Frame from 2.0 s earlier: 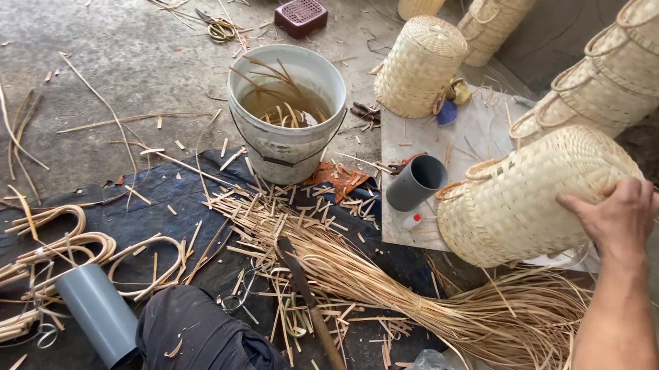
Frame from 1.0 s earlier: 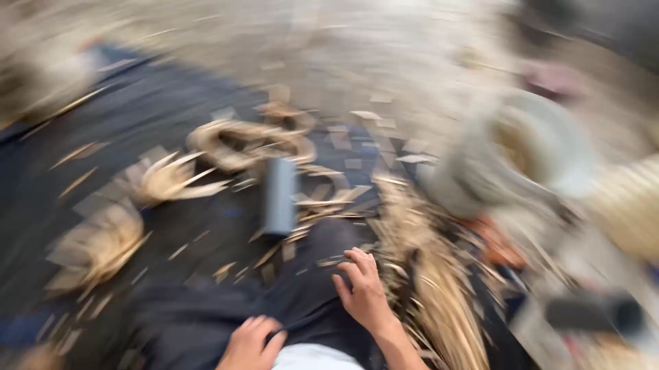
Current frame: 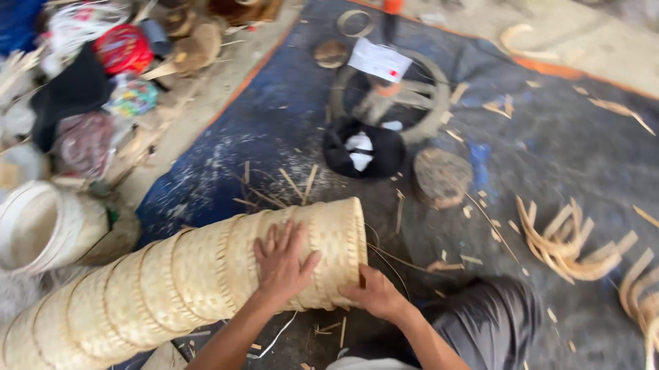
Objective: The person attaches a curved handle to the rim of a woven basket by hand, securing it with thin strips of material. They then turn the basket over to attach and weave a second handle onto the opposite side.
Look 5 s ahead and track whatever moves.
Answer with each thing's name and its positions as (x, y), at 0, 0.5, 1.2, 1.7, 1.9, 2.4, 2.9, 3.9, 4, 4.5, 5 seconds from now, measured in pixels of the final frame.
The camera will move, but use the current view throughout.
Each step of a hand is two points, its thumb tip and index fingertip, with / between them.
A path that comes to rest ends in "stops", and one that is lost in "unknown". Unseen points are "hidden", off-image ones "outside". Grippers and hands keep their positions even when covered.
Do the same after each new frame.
woven bamboo basket: (332, 255) (328, 253) (422, 226) (397, 230) (389, 231) (376, 234) (455, 269) outside outside outside outside
curved rattan handle: hidden hidden hidden (621, 324) (615, 329) outside outside outside outside outside outside
left hand: (318, 256)/(300, 224) (309, 255)/(292, 226) (382, 273)/(382, 257) unknown
right hand: (342, 292)/(349, 277) (348, 280)/(345, 275) (475, 288)/(480, 271) (589, 336)/(617, 341) (595, 341)/(609, 343) outside outside outside outside outside outside

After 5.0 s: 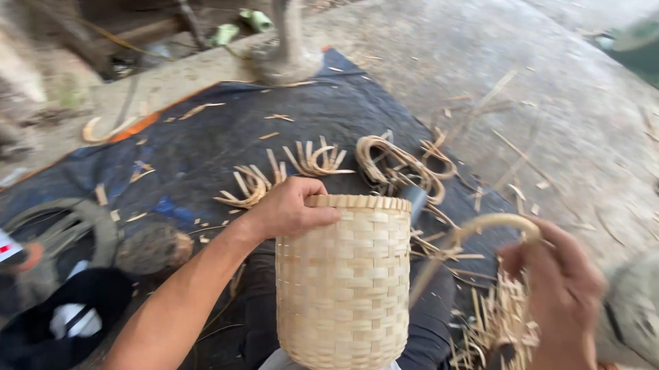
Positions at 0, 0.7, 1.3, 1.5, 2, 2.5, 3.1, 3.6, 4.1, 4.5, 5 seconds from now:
woven bamboo basket: (343, 280) (378, 292) stops
curved rattan handle: (494, 221) (412, 223) (409, 225) (408, 225) (411, 222) (408, 227) (405, 227) (407, 223) (427, 205) (424, 213) (406, 235)
left hand: (336, 217)/(322, 216) (392, 253)/(369, 227) (394, 258)/(367, 229) (394, 258)/(368, 230) (393, 256)/(365, 232) (390, 261)/(363, 231) (389, 262)/(360, 226) (391, 261)/(360, 226) (394, 257)/(362, 232) (393, 258)/(365, 233) (393, 248)/(363, 230)
right hand: (520, 249)/(515, 229) (417, 227)/(410, 216) (412, 225)/(404, 219) (413, 227)/(404, 221) (415, 223)/(408, 215) (414, 231)/(406, 220) (410, 230)/(401, 220) (411, 226)/(405, 214) (430, 210)/(430, 193) (427, 218)/(429, 201) (411, 239)/(408, 229)

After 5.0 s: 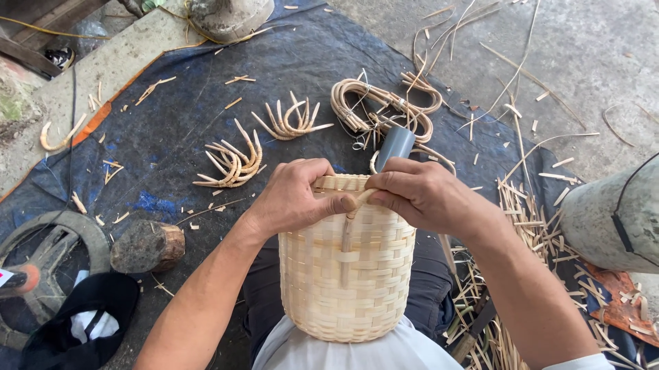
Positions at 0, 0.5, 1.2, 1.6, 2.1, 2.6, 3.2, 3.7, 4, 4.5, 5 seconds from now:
curved rattan handle: (369, 193) (372, 175) (374, 167) (367, 172) (366, 168) (365, 168) (368, 167) (367, 164) (367, 165) (366, 167) (360, 177)
left hand: (352, 213)/(326, 195) (353, 221)/(324, 195) (363, 295)/(342, 274) (368, 290)/(340, 267) (369, 292)/(342, 264) (371, 282)/(337, 259) (368, 288)/(342, 262) (368, 284)/(341, 258) (368, 285)/(341, 260) (371, 281)/(336, 260) (370, 283)/(335, 263)
right hand: (374, 197)/(370, 185) (373, 178)/(374, 169) (376, 167)/(376, 159) (369, 175)/(365, 167) (367, 170)/(367, 162) (368, 171)/(366, 163) (371, 169)/(368, 162) (369, 166)/(366, 159) (368, 168)/(365, 161) (369, 171)/(364, 163) (366, 181)/(364, 171)

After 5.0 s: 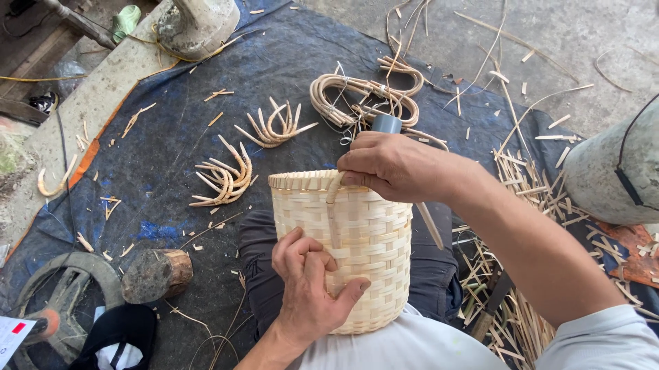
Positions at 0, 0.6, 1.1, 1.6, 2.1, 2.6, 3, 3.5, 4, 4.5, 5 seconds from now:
curved rattan handle: (340, 177) (351, 167) (351, 165) (352, 167) (354, 165) (361, 169) (354, 166) (353, 165) (351, 162) (351, 165) (348, 184)
left hand: (368, 282)/(330, 266) (368, 285)/(338, 261) (365, 285)/(339, 264) (366, 282)/(340, 263) (365, 283)/(340, 260) (366, 280)/(341, 260) (366, 280)/(340, 260) (362, 276)/(339, 260) (362, 278)/(339, 260) (366, 270)/(336, 258) (362, 265)/(330, 249)
right hand: (346, 181)/(344, 169) (355, 163)/(355, 163) (355, 162)/(354, 161) (358, 168)/(357, 166) (359, 161)/(357, 163) (367, 164)/(367, 167) (359, 163)/(359, 164) (358, 164)/(357, 165) (355, 157)/(354, 161) (356, 164)/(353, 166) (350, 183)/(351, 180)

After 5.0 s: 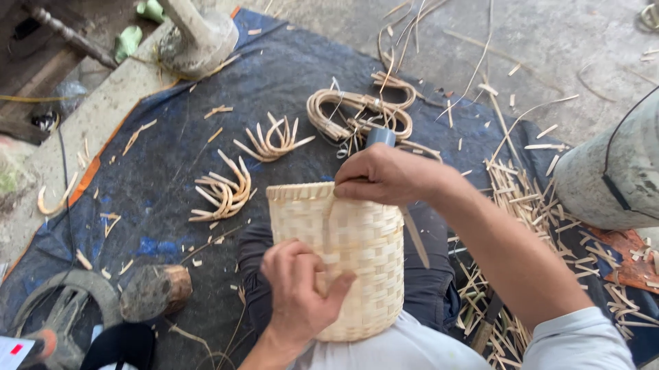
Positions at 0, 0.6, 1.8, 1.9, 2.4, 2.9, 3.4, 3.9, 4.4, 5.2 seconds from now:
woven bamboo basket: (337, 261) (344, 246) (328, 264) (330, 262) (336, 263) (338, 269) (344, 270) (340, 258) (343, 258) (368, 252)
curved rattan handle: (336, 195) (314, 169) (319, 178) (323, 179) (336, 174) (310, 190) (312, 197) (328, 186) (343, 187) (291, 280)
left hand: (353, 273)/(321, 260) (288, 196)/(295, 183) (307, 183)/(315, 175) (313, 184)/(321, 176) (318, 179)/(324, 192) (296, 182)/(326, 195) (300, 190)/(334, 195) (319, 173)/(337, 188) (335, 172)/(335, 200) (287, 293)/(284, 279)
right hand: (338, 195)/(339, 192) (374, 227)/(357, 204) (360, 259)/(362, 201) (358, 261)/(364, 198) (362, 209)/(373, 186) (331, 202)/(330, 183) (329, 202)/(329, 187) (346, 201)/(347, 184) (361, 212)/(362, 195) (431, 223)/(407, 197)

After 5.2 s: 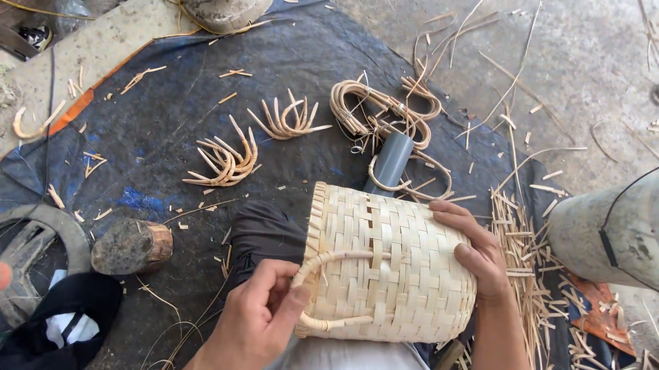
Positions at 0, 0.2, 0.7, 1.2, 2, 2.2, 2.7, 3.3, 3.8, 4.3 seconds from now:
woven bamboo basket: (389, 265) (389, 265) (387, 268) (387, 270) (383, 269) (378, 267) (378, 273) (383, 270) (379, 273) (386, 269)
curved rattan handle: (303, 275) (306, 270) (319, 267) (316, 267) (311, 256) (296, 282) (299, 301) (304, 308) (303, 315) (308, 320)
left hand: (298, 289)/(295, 273) (305, 279)/(299, 274) (316, 277)/(307, 278) (329, 328)/(331, 295) (335, 324)/(333, 304) (323, 324)/(283, 249) (290, 261)/(331, 250) (328, 275)/(352, 252) (329, 279)/(353, 250) (334, 282)/(353, 260)
right hand: (460, 251)/(435, 219) (456, 254)/(431, 227) (451, 254)/(427, 230) (448, 243)/(423, 221) (443, 245)/(419, 223) (444, 250)/(420, 226) (447, 268)/(427, 240) (403, 284)/(406, 240) (398, 291)/(402, 247) (388, 284)/(395, 246)

